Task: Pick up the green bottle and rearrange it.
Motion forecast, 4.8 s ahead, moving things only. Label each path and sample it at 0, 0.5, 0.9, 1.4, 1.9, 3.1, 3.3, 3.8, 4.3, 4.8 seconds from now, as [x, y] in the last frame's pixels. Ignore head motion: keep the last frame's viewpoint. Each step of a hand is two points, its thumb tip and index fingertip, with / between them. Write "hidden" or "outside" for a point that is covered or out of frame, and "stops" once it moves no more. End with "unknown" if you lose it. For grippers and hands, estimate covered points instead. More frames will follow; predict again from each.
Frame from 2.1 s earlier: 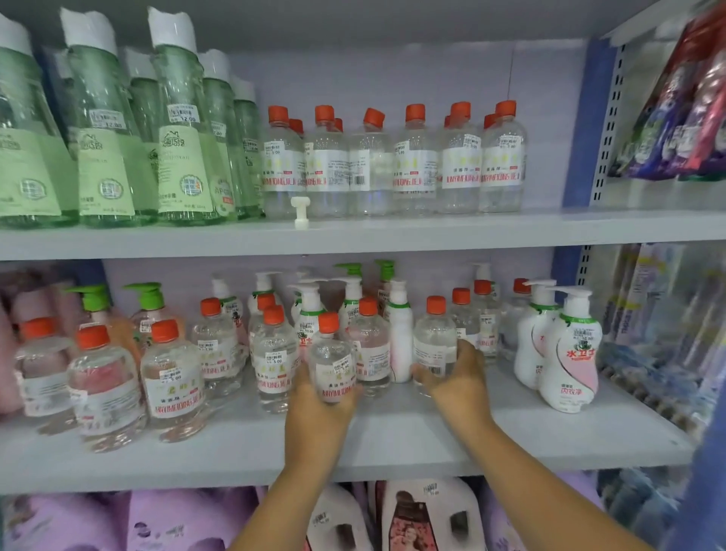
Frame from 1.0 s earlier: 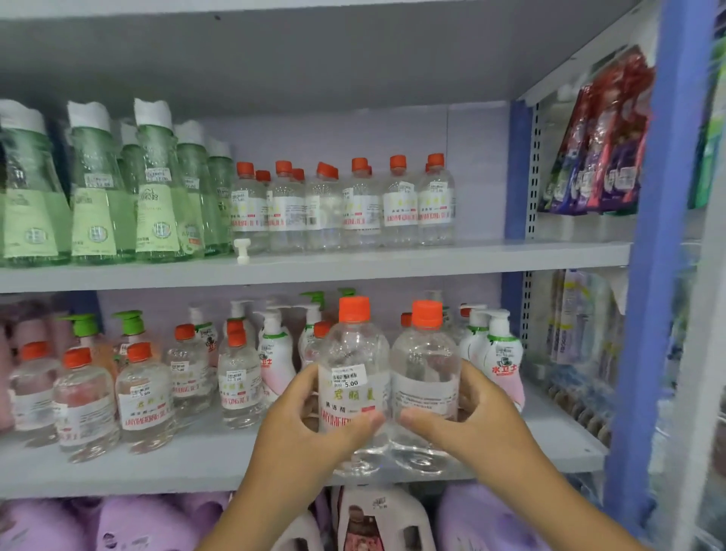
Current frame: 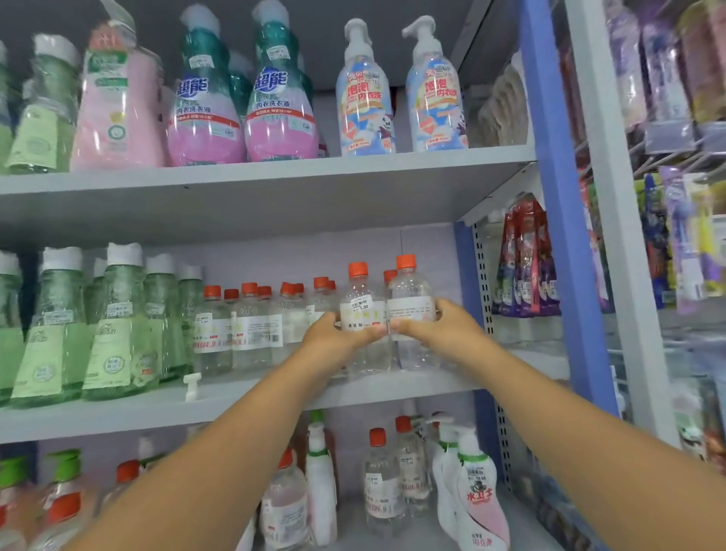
clear bottle with orange cap: [411, 312] [401, 313] [402, 313] [404, 313] [403, 312] [402, 313] [396, 330] stops
clear bottle with orange cap: [322, 307] [322, 307] [322, 307] [322, 307] [322, 307] [322, 307] [322, 307] [322, 307] [323, 324] [322, 324]
left hand: [388, 326]/[365, 319] [385, 330]/[367, 328] [381, 336]/[356, 321] [375, 331]/[352, 321] [374, 338]/[352, 317] [377, 342]/[353, 325] [340, 327]/[324, 317] [285, 290]/[284, 273] [296, 288]/[286, 294] [295, 285]/[294, 288]
right hand: [389, 323]/[403, 311] [384, 325]/[390, 317] [392, 331]/[417, 306] [392, 333]/[413, 311] [393, 339]/[410, 320] [393, 341]/[408, 322] [396, 305]/[419, 274] [299, 281]/[310, 263] [308, 294]/[323, 290] [311, 289]/[315, 286]

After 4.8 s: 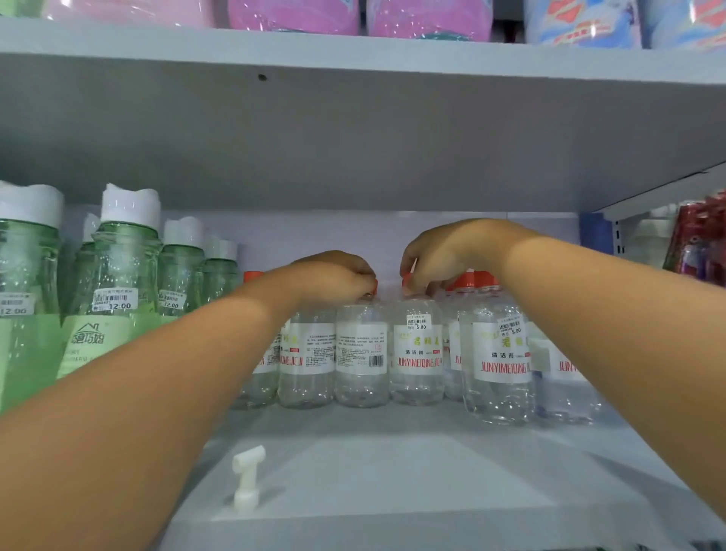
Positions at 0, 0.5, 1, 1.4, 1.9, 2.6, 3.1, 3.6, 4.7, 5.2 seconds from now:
clear bottle with orange cap: [306, 349] [306, 349] [306, 349] [306, 349] [306, 349] [307, 343] [307, 321] stops
clear bottle with orange cap: [261, 360] [261, 360] [261, 360] [261, 360] [243, 344] [246, 343] [249, 326] stops
left hand: [381, 281]/[373, 285] [376, 284]/[377, 287] [388, 316]/[369, 285] [341, 248]/[326, 226] [266, 302]/[246, 266] [257, 306]/[249, 273] [328, 322]/[270, 286] outside outside outside
right hand: [404, 289]/[405, 284] [399, 289]/[419, 294] [400, 325]/[400, 285] [380, 291]/[381, 252] [343, 332]/[333, 276] [284, 320]/[290, 276] [384, 379]/[410, 307] outside outside outside

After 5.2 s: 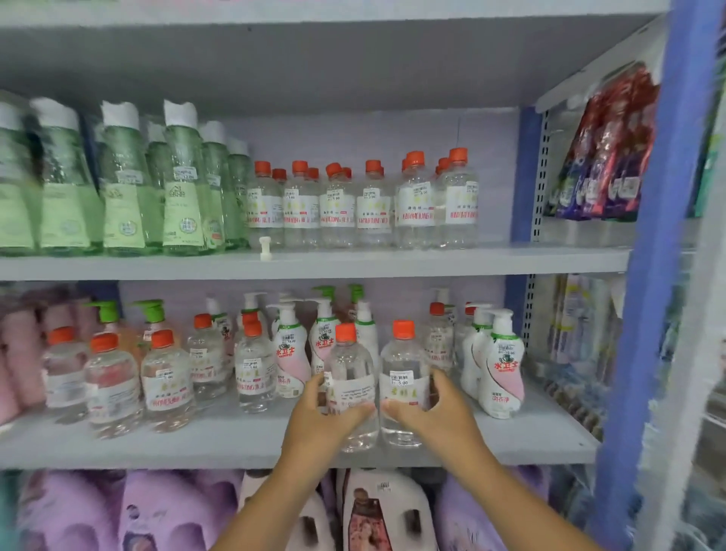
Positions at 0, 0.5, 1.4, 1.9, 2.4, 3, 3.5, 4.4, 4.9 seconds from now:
clear bottle with orange cap: [349, 386] [322, 227] [318, 205] [335, 206] [336, 208] [335, 208] [336, 195] stops
clear bottle with orange cap: [404, 383] [403, 220] [364, 202] [370, 202] stops
clear bottle with orange cap: [167, 381] [167, 381] hidden hidden hidden hidden hidden [173, 371] [182, 379]
clear bottle with orange cap: [255, 368] [255, 368] [255, 368] [255, 368] [255, 368] [255, 368] [255, 368] [252, 363] [239, 375]
left hand: [375, 405]/[342, 374] [358, 249]/[312, 215] [320, 217]/[306, 194] [347, 215]/[324, 206] [334, 237]/[331, 219] [335, 232]/[328, 217] [253, 201]/[253, 196] [195, 395]/[160, 383] [208, 402]/[180, 369]
right hand: [385, 410]/[405, 377] [369, 251]/[403, 210] [344, 228]/[376, 210] [363, 228]/[380, 219] [383, 227]/[390, 228] [370, 227]/[387, 234] [358, 236]/[368, 228] [228, 390]/[271, 361] [226, 405]/[243, 373]

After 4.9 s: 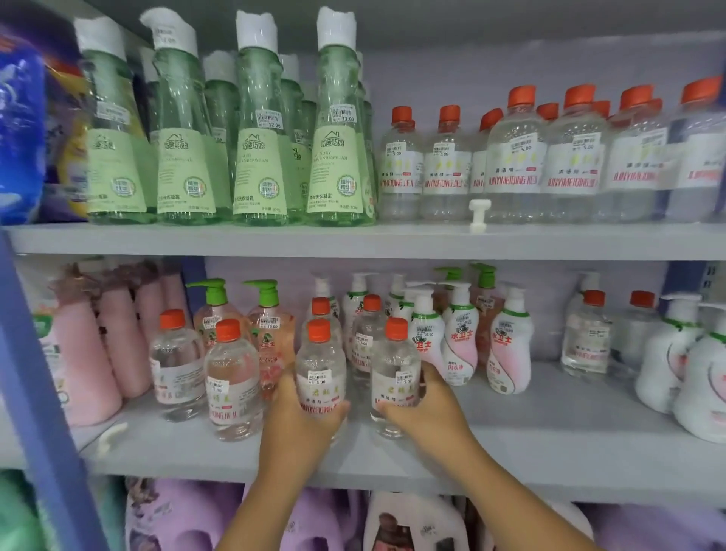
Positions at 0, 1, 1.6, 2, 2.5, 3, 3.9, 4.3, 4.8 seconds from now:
clear bottle with orange cap: [321, 378] [478, 133] [419, 131] [418, 154] [416, 159] [408, 162] stops
clear bottle with orange cap: [395, 377] [685, 111] [538, 139] [495, 149] [485, 152] [467, 155] stops
clear bottle with orange cap: [319, 315] [319, 315] [319, 315] [319, 315] [319, 315] [319, 315] [319, 315] [319, 315] [317, 345]
left hand: [354, 408]/[313, 365] [590, 167]/[519, 112] [476, 145]/[434, 129] [455, 167]/[396, 130] [438, 182]/[409, 165] [424, 183]/[392, 188] [426, 182]/[388, 164] [283, 390]/[233, 366] [262, 399]/[231, 373]
right hand: [378, 413]/[395, 374] [625, 172]/[628, 126] [508, 155]/[535, 153] [483, 161]/[508, 140] [461, 185]/[509, 175] [455, 191]/[492, 187] [477, 207]/[493, 196] [429, 386]/[439, 339] [305, 371]/[325, 346]

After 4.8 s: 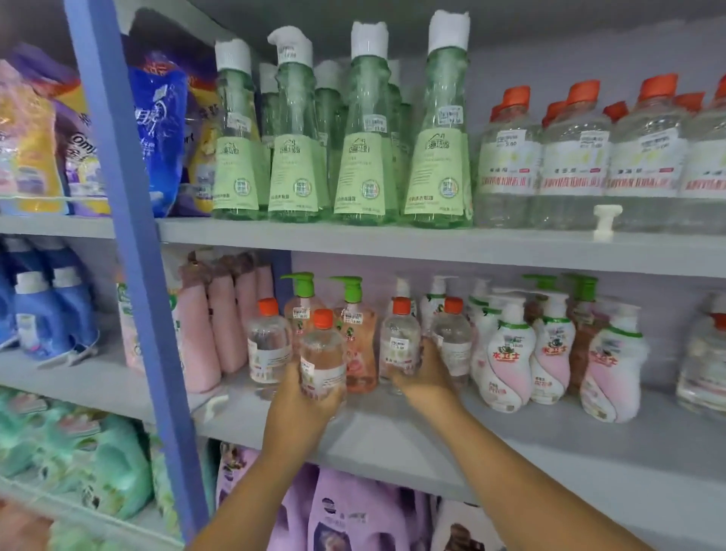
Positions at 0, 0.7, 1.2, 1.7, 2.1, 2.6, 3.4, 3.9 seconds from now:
clear bottle with orange cap: [322, 361] [377, 387] [705, 369] outside [531, 148] [524, 152] stops
clear bottle with orange cap: [399, 344] [443, 393] outside outside [623, 150] [605, 152] [605, 149] [603, 136]
left hand: [344, 390]/[316, 362] [409, 427]/[366, 390] outside/[655, 377] outside/[696, 52] [581, 164]/[506, 166] [563, 170]/[499, 169] [556, 179]/[488, 167] [345, 348]/[318, 316]
right hand: [385, 369]/[403, 345] [418, 420]/[442, 386] outside outside [603, 147]/[638, 146] [595, 185]/[601, 166] [597, 184]/[609, 168] [484, 349]/[513, 294]

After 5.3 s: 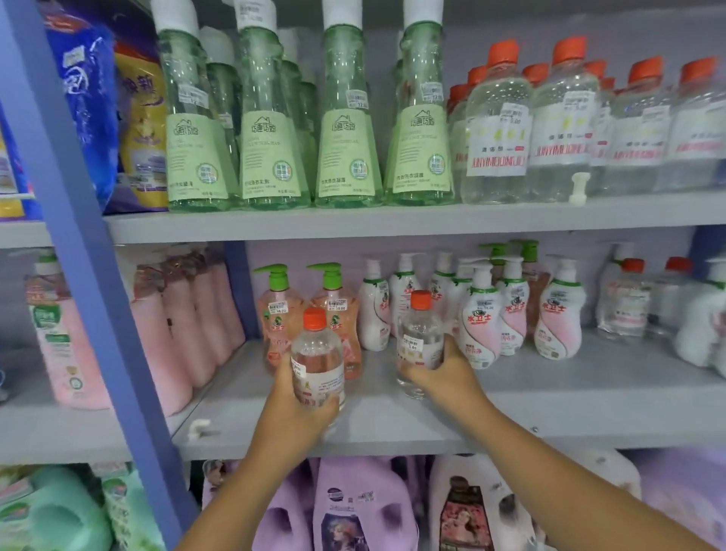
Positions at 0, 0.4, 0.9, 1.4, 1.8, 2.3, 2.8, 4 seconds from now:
clear bottle with orange cap: [318, 366] [431, 357] outside outside [650, 119] [628, 123] [618, 125] [605, 125]
clear bottle with orange cap: [420, 343] [509, 347] outside outside [716, 117] [685, 123] [677, 124] [664, 121]
left hand: [341, 402]/[314, 348] [466, 397]/[421, 337] outside outside outside/[637, 117] [683, 152]/[625, 133] [673, 162]/[613, 159] [699, 325]/[670, 297]
right hand: [400, 368]/[419, 341] [491, 374]/[510, 326] outside outside outside [704, 152]/[701, 139] [702, 151]/[698, 139] [717, 327]/[704, 311]

